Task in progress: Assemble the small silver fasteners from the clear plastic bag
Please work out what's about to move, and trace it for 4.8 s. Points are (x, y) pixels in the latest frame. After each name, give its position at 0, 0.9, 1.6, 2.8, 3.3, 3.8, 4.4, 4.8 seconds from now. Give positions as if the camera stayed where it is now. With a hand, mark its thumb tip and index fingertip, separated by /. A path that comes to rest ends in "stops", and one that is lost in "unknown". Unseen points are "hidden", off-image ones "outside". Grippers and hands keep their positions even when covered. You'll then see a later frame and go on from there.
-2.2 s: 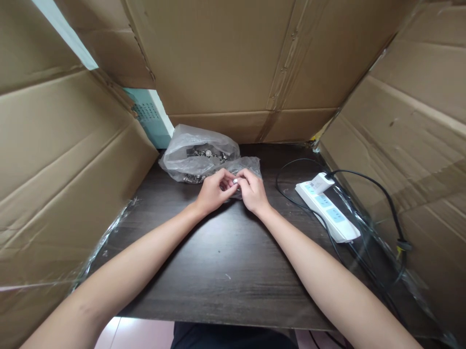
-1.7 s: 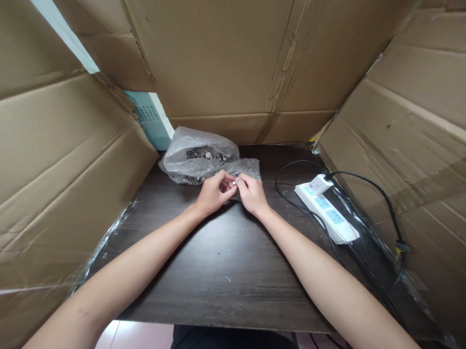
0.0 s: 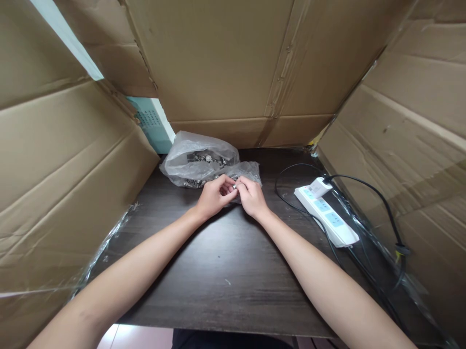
left hand: (238, 190)/(235, 187) (236, 190)/(234, 188) (203, 161)/(201, 157) (235, 192)/(241, 188) (229, 190)/(237, 184) (229, 182)/(230, 180) (231, 187)/(230, 188) (230, 185)/(230, 187)
right hand: (237, 182)/(238, 192) (237, 183)/(237, 191) (239, 186)/(237, 187) (233, 191)/(235, 190) (237, 186)/(236, 186) (235, 187)/(232, 187) (234, 188)/(231, 188) (235, 187)/(230, 183)

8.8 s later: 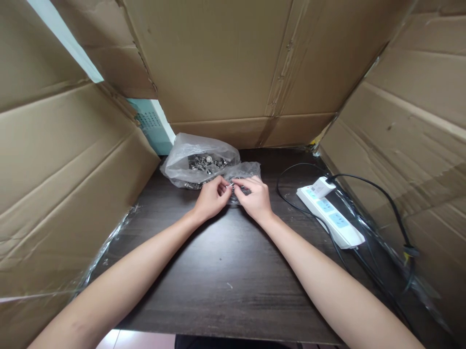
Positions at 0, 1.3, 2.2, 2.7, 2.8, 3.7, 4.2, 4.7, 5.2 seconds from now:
left hand: (231, 187)/(229, 189) (231, 186)/(228, 190) (234, 186)/(231, 188) (229, 183)/(233, 181) (229, 182)/(234, 179) (229, 181)/(231, 179) (229, 184)/(231, 182) (231, 186)/(230, 186) (229, 189)/(229, 188)

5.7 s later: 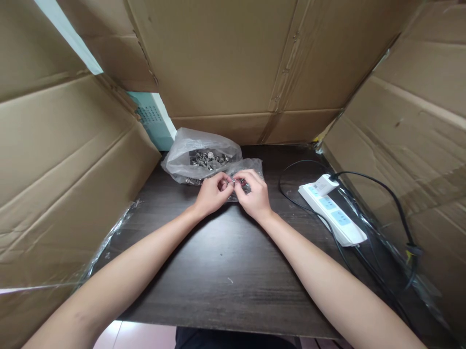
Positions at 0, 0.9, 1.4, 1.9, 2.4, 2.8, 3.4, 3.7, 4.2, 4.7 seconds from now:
right hand: (238, 181)/(233, 183) (237, 181)/(232, 184) (236, 182)/(229, 183) (236, 182)/(232, 184) (237, 183)/(230, 187) (238, 182)/(232, 179) (236, 180)/(232, 180) (236, 178)/(232, 181) (235, 177)/(241, 195) (235, 179)/(237, 185)

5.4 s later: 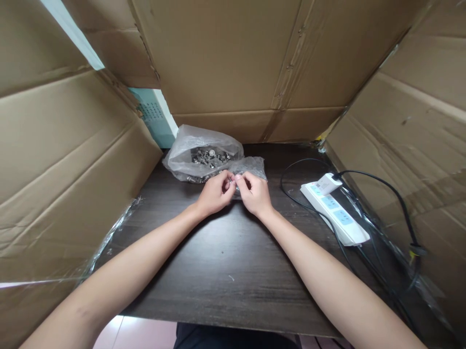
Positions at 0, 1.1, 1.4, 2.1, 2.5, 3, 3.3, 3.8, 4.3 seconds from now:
right hand: (236, 175)/(241, 188) (240, 174)/(243, 188) (241, 174)/(242, 188) (246, 170)/(243, 191) (240, 177)/(240, 182) (241, 177)/(241, 183) (241, 172)/(244, 190) (244, 170)/(247, 191) (241, 179)/(242, 185)

